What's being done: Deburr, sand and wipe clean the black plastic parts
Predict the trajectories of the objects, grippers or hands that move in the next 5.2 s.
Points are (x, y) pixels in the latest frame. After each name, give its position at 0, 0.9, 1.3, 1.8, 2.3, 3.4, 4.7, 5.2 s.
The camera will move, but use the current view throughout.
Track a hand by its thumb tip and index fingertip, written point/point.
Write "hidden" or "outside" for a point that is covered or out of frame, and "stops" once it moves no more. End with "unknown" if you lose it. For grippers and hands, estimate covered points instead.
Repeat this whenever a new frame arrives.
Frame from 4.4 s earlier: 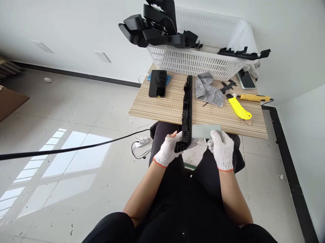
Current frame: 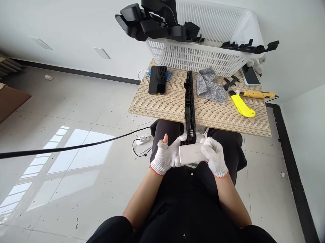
gray and white sanding block: (193, 153) (195, 141) (202, 134) (199, 133) (195, 141) (196, 127) (216, 119) (186, 134)
left hand: (166, 133)/(186, 138) (163, 135)/(191, 136) (165, 134)/(191, 136) (167, 135)/(192, 135) (167, 134)/(191, 133) (164, 135)/(186, 133) stops
right hand: (201, 145)/(211, 153) (199, 130)/(210, 140) (208, 126)/(218, 139) (205, 126)/(214, 137) (202, 132)/(211, 144) (207, 123)/(212, 135) (210, 133)/(222, 119) (192, 120)/(199, 136)

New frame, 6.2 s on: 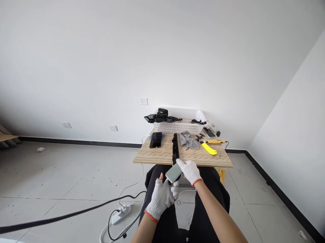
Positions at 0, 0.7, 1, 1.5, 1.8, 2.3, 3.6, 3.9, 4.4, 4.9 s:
gray and white sanding block: (174, 173) (173, 168) (174, 176) (179, 171) (187, 163) (179, 166) (179, 155) (179, 158) (186, 155) (176, 165)
right hand: (178, 159)/(183, 172) (180, 155)/(182, 168) (179, 159)/(184, 170) (183, 158)/(187, 169) (191, 154)/(192, 163) (173, 159)/(179, 161) (175, 147)/(180, 148) (174, 151)/(179, 151) (183, 151)/(186, 150) (171, 179)/(174, 163)

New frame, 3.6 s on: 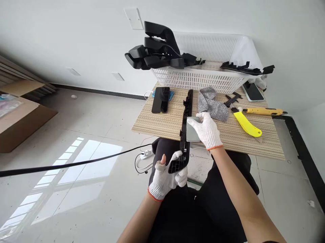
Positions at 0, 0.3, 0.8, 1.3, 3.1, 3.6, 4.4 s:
gray and white sanding block: (194, 130) (194, 135) (205, 137) (188, 146) (190, 133) stops
right hand: (188, 118)/(196, 117) (187, 125)/(195, 123) (201, 132)/(207, 127) (179, 165)/(186, 142) (184, 146)/(188, 130) stops

